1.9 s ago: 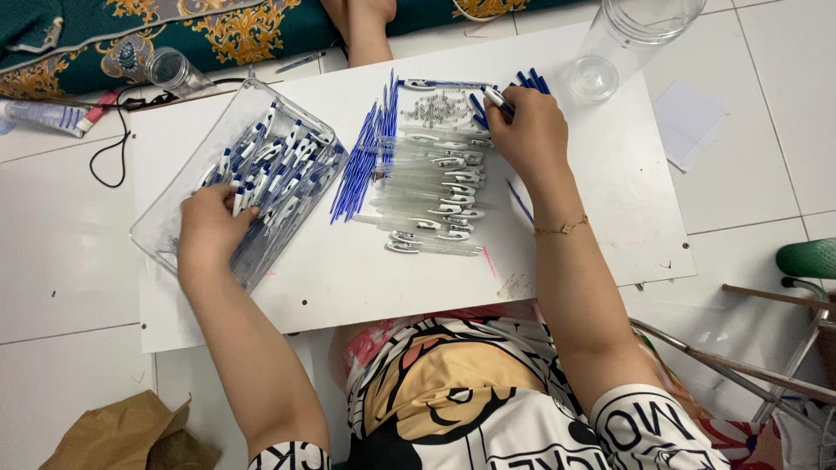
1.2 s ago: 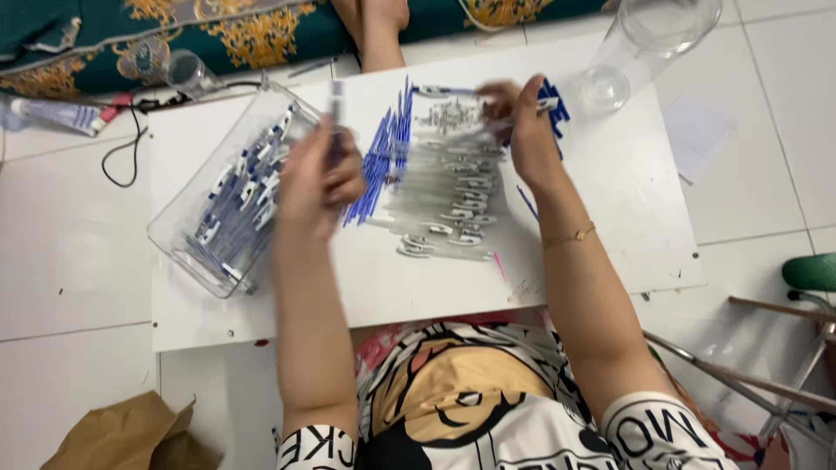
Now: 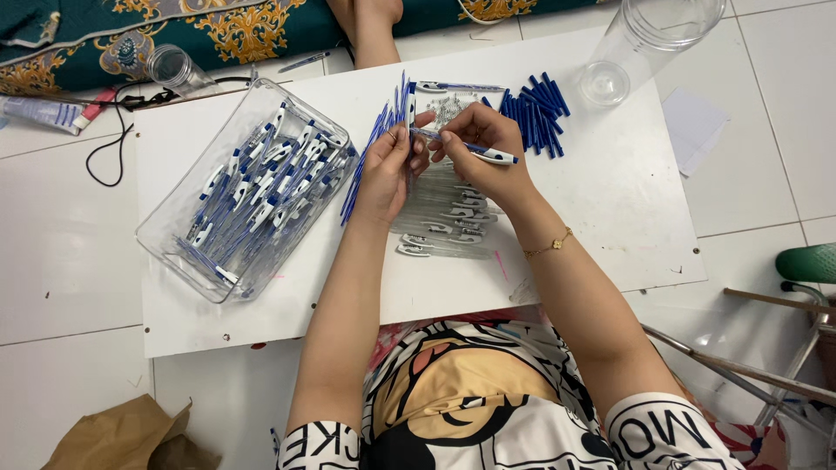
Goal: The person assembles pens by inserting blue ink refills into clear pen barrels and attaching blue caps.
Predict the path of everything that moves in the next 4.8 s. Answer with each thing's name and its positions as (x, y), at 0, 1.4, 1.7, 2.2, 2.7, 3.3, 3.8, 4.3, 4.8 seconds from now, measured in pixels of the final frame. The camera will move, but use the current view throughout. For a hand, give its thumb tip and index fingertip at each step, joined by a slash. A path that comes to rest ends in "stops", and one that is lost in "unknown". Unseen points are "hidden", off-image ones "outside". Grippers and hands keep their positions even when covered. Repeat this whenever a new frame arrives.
blue and white pen: (468, 148) (527, 96) (534, 106) (480, 129) (470, 146) (521, 93) (499, 103) (543, 104) (476, 130)
clear pen with white clip: (410, 124) (460, 160) (415, 151) (410, 144) (409, 145) (431, 157) (443, 163) (439, 164) (435, 190)
dark blue pen plunger cap: hidden (493, 129) (433, 98) (420, 101) (417, 104) (453, 109) (477, 109) (529, 114) hidden
left hand: (406, 127)/(426, 114) (456, 167)/(476, 167) (413, 139)/(426, 149) (401, 134)/(423, 143) (402, 137)/(420, 150) (429, 143)/(438, 165) (441, 149)/(449, 173) (440, 149)/(448, 170) (440, 156)/(465, 178)
right hand: (442, 135)/(438, 134) (506, 75)/(523, 127) (573, 62)/(499, 109) (456, 120)/(449, 122) (441, 131)/(435, 133) (501, 89)/(471, 119) (466, 112)/(461, 121) (529, 116)/(552, 130) (451, 133)/(455, 161)

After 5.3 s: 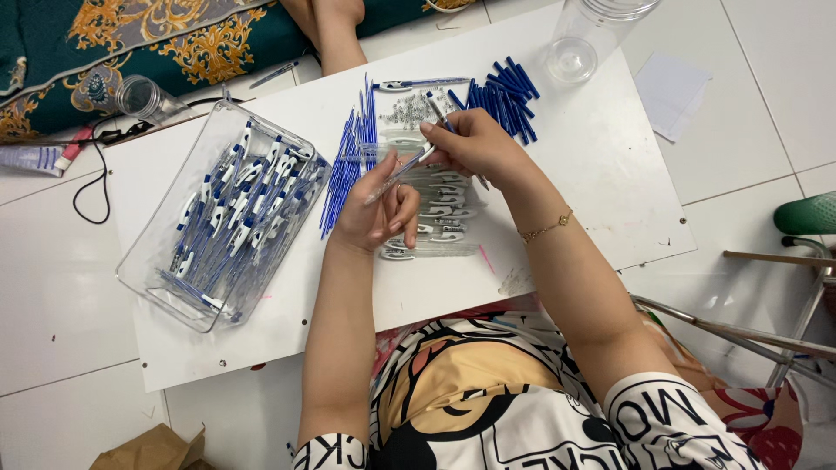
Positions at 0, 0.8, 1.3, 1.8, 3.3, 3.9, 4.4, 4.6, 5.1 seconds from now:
blue and white pen: (448, 131) (527, 63) (498, 68) (460, 93) (528, 53) (460, 92) (351, 259) (343, 260) (336, 245)
clear pen with white clip: (398, 174) (412, 140) (410, 138) (384, 143) (393, 89) (295, 118) (167, 191) stops
thin blue ink refill: hidden (473, 92) (456, 94) (444, 99) (465, 81) (419, 115) (344, 233) hidden hidden
left hand: (390, 149)/(440, 160) (388, 156)/(397, 174) (396, 151)/(415, 153) (390, 149)/(398, 147) (390, 118)/(399, 112) (315, 157)/(314, 145) (238, 197)/(243, 187) (245, 207)/(247, 199) (223, 220)/(225, 214)
right hand: (418, 127)/(431, 152) (507, 53)/(496, 71) (481, 61)/(485, 87) (460, 86)/(458, 87) (510, 41)/(500, 65) (436, 93)/(436, 108) (348, 235)/(349, 239) (344, 233)/(343, 239) (340, 216)/(338, 221)

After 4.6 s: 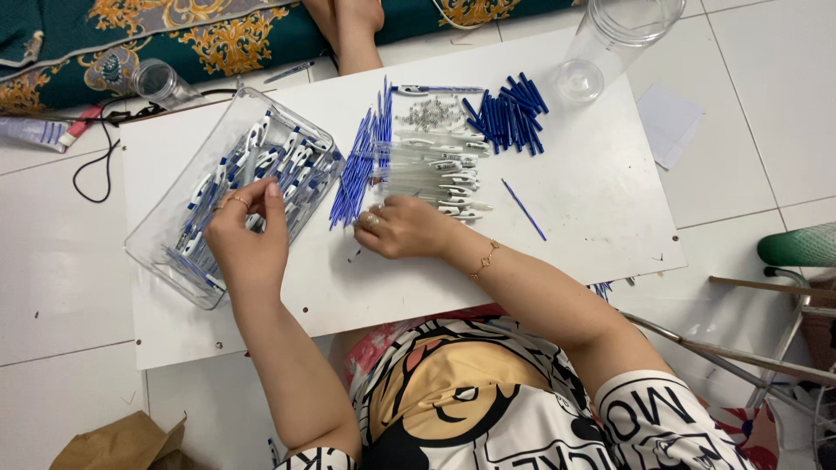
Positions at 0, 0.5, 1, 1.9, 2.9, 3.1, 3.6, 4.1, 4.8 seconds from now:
blue and white pen: (358, 252) (352, 237) (388, 190) (584, 59) (430, 168) (419, 183) (422, 180) (419, 167) (508, 134)
clear pen with white clip: hidden hidden hidden hidden hidden hidden hidden (259, 171) (300, 100)
thin blue ink refill: (524, 209) (524, 209) (524, 209) (512, 193) (334, 194) (334, 194) hidden hidden hidden
left hand: (272, 191)/(275, 183) (251, 202)/(252, 196) (306, 202)/(309, 191) (542, 215)/(528, 214) (346, 216)/(336, 210) (338, 216)/(328, 207) (324, 184)/(320, 184) (271, 182)/(264, 186) (328, 121)/(312, 108)
right hand: (361, 226)/(360, 232) (358, 210)/(356, 214) (369, 183)/(371, 174) (568, 46)/(559, 74) (440, 175)/(426, 157) (432, 181)/(422, 176) (429, 184)/(423, 172) (428, 169)/(429, 161) (492, 108)/(446, 122)

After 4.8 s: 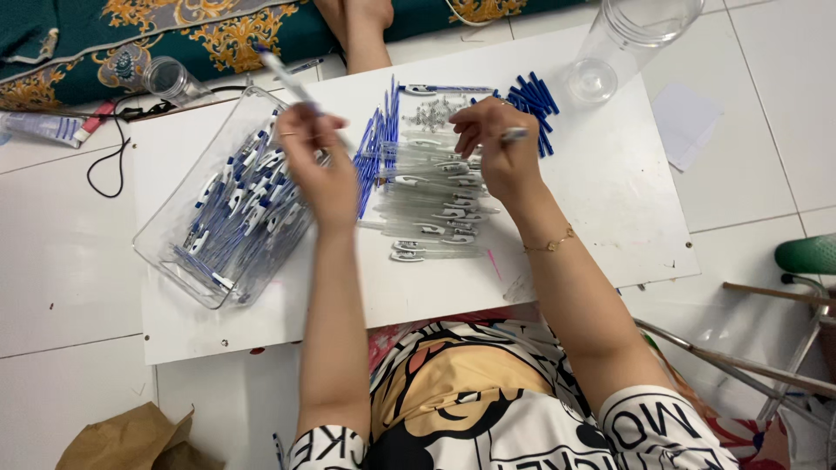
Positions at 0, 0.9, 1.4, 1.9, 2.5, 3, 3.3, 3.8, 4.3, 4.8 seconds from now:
blue and white pen: (512, 134) (472, 149) (459, 174) (504, 110) (562, 78) (488, 127) (482, 133) (469, 148) (495, 108) (572, 67)
clear pen with white clip: (300, 98) (403, 126) (402, 126) (446, 149) (450, 152) (414, 149) (417, 151) (415, 145) (439, 144) (443, 149)
dark blue pen plunger cap: hidden hidden hidden hidden (480, 116) (430, 108) (433, 109) (428, 106) (462, 103) (548, 85)
left hand: (329, 120)/(313, 107) (402, 141)/(423, 135) (398, 143)/(403, 130) (444, 163)/(453, 166) (448, 170)/(466, 168) (414, 151)/(429, 150) (419, 154)/(418, 154) (417, 154)/(425, 143) (438, 160)/(454, 148) (442, 164)/(461, 151)
right hand: (495, 108)/(448, 121) (435, 129)/(426, 127) (414, 144)/(419, 142) (470, 90)/(474, 126) (524, 59)/(530, 115) (451, 108)/(449, 120) (443, 115)/(435, 126) (435, 123)/(433, 133) (482, 90)/(468, 117) (550, 54)/(556, 93)

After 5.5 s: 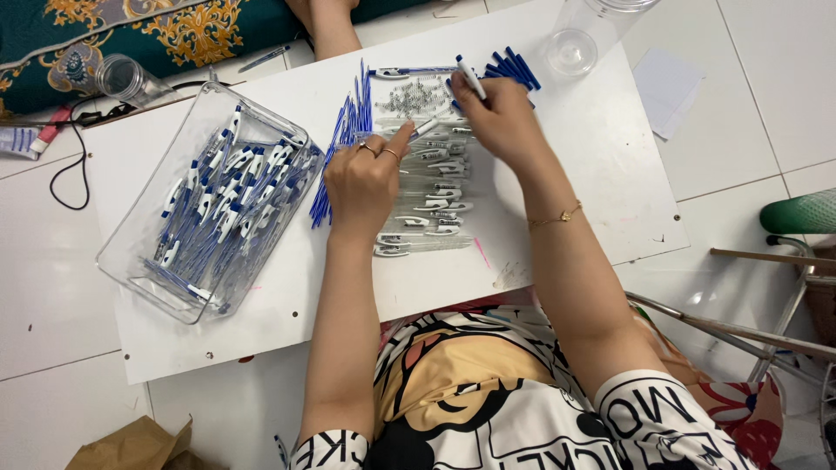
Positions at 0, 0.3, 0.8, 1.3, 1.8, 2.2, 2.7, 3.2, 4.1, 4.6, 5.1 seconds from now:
blue and white pen: (472, 81) (436, 107) (442, 105) (489, 76) (471, 85) (505, 65) (500, 65) (354, 199) (467, 62) (483, 48) (483, 52)
clear pen with white clip: (415, 133) (403, 138) (400, 138) (367, 125) (392, 115) (406, 101) (350, 133) (283, 211) hidden hidden hidden
clear pen with white clip and blue end: hidden hidden hidden hidden hidden hidden hidden hidden hidden (218, 210) (165, 187)
thin blue ink refill: hidden hidden hidden (450, 104) (442, 112) (476, 83) (470, 80) (356, 176) hidden hidden hidden
left hand: (402, 142)/(410, 122) (399, 139)/(422, 130) (392, 137)/(414, 128) (358, 122)/(362, 110) (399, 119)/(404, 114) (388, 106)/(392, 101) (331, 153)/(339, 141) (275, 238)/(273, 226) (392, 223)/(401, 206) (231, 211)/(214, 205) (134, 176)/(159, 173)
right hand: (448, 76)/(478, 120) (428, 115)/(422, 148) (435, 122)/(433, 140) (477, 85)/(484, 111) (459, 97)/(463, 123) (505, 75)/(504, 103) (500, 75)/(507, 99) (367, 192)/(366, 194) (450, 63)/(472, 95) (467, 51)/(464, 83) (462, 52)/(470, 94)

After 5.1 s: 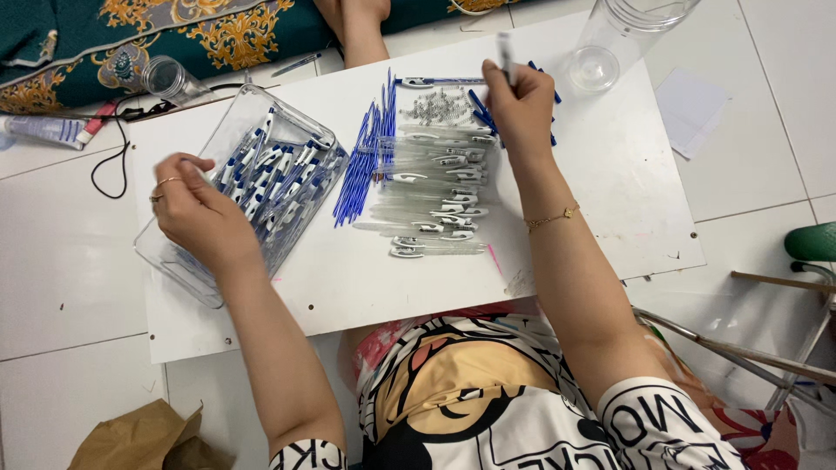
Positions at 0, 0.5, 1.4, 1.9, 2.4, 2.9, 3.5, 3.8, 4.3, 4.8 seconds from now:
blue and white pen: (506, 63) (480, 105) (443, 183) (478, 87) (513, 70) (455, 125) (479, 128) (456, 100) (474, 94) (489, 98)
clear pen with white clip and blue end: (202, 176) (384, 147) (384, 131) (412, 161) (414, 159) (387, 158) (388, 152) (403, 171) (417, 163) (395, 170)
left hand: (177, 165)/(198, 163) (377, 129)/(392, 116) (384, 135)/(391, 105) (410, 153)/(434, 162) (408, 158)/(430, 168) (386, 144)/(395, 152) (381, 137)/(398, 147) (406, 159)/(415, 167) (407, 149)/(438, 163) (397, 149)/(410, 158)
right hand: (485, 62)/(491, 102) (476, 63)/(441, 111) (404, 142)/(416, 161) (451, 85)/(464, 130) (490, 54)/(487, 123) (414, 117)/(422, 134) (421, 114)/(423, 128) (424, 107)/(417, 124) (428, 107)/(427, 124) (485, 63)/(441, 123)

